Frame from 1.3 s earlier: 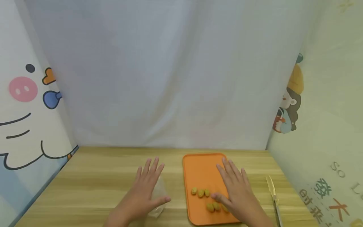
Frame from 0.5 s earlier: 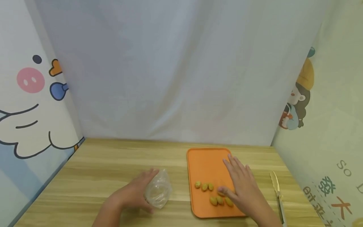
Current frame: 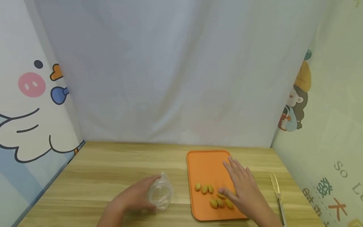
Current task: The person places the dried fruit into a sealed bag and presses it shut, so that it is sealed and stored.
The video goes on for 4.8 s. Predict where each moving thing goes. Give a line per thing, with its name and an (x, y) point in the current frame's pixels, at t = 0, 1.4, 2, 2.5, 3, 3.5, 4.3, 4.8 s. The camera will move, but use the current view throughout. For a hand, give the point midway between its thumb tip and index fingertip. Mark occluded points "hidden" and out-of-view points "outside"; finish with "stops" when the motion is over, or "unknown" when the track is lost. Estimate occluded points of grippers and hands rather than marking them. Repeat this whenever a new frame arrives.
yellow and metal tongs: (278, 199) (278, 199) (278, 199) (270, 206) (269, 202) (271, 195) (265, 173) (251, 172)
left hand: (158, 187) (162, 179) (163, 179) stops
right hand: (215, 171) (253, 161) (264, 185) (263, 200) (267, 198) (268, 195) (263, 170) (244, 179)

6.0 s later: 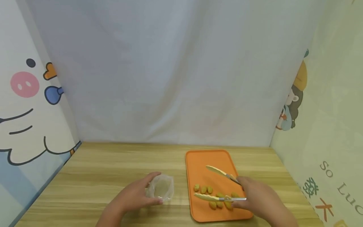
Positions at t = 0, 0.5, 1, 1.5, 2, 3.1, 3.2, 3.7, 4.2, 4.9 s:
yellow and metal tongs: (228, 187) (224, 191) (220, 191) (220, 192) (220, 189) (208, 184) (207, 185) (200, 190) (198, 191) (203, 187)
yellow-brown dried fruit: (196, 187) (196, 187) (196, 187) (197, 187) (196, 184) (180, 177) (178, 178) (171, 185) (170, 187) (164, 190)
right hand: (227, 189) (224, 194) (222, 196) (222, 196) (222, 193) (213, 186) (211, 186) (205, 191) (203, 192) (207, 187)

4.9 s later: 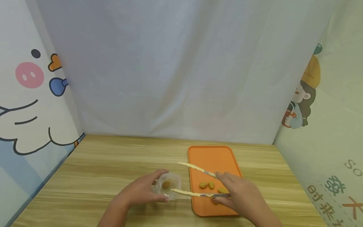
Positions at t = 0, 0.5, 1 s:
yellow and metal tongs: (205, 183) (215, 179) (224, 182)
right hand: (209, 184) (218, 179) (224, 183)

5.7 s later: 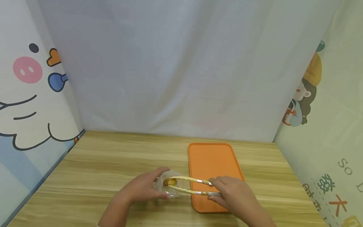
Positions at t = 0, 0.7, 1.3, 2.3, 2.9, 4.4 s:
yellow and metal tongs: (200, 187) (204, 181) (221, 177) (231, 185) (231, 186) (227, 179)
yellow-brown dried fruit: (211, 183) (211, 183) (211, 183) (211, 183) (211, 183) (203, 170)
right hand: (205, 187) (209, 182) (222, 177) (231, 189) (233, 193) (229, 185)

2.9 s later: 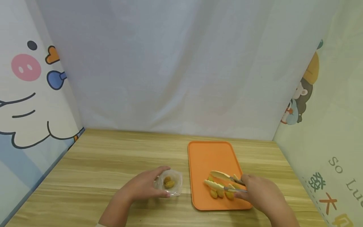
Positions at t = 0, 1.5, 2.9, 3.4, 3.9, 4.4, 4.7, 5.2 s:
yellow and metal tongs: (230, 183) (226, 177) (201, 185) (200, 186) (199, 187) (206, 180) (211, 177) (222, 174)
yellow-brown dried fruit: (210, 180) (203, 168) (175, 181) (173, 182) (171, 184) stops
right hand: (232, 190) (229, 183) (207, 187) (206, 188) (206, 188) (211, 182) (215, 178) (222, 174)

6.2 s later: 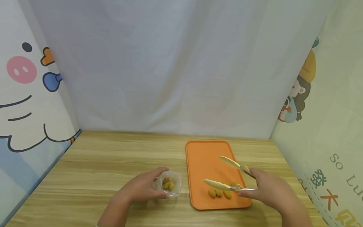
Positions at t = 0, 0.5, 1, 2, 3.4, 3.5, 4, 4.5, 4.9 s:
small clear plastic bag: (168, 183) (168, 183) (168, 184) (167, 181) (164, 177) stops
yellow and metal tongs: (238, 178) (243, 183) (242, 187) (238, 183) (207, 172) (204, 174) (196, 179) stops
yellow-brown dried fruit: (220, 185) (220, 185) (220, 185) (217, 177) (180, 165) (176, 168) (168, 175) stops
right hand: (237, 181) (243, 187) (244, 191) (240, 187) (210, 174) (208, 175) (200, 181) stops

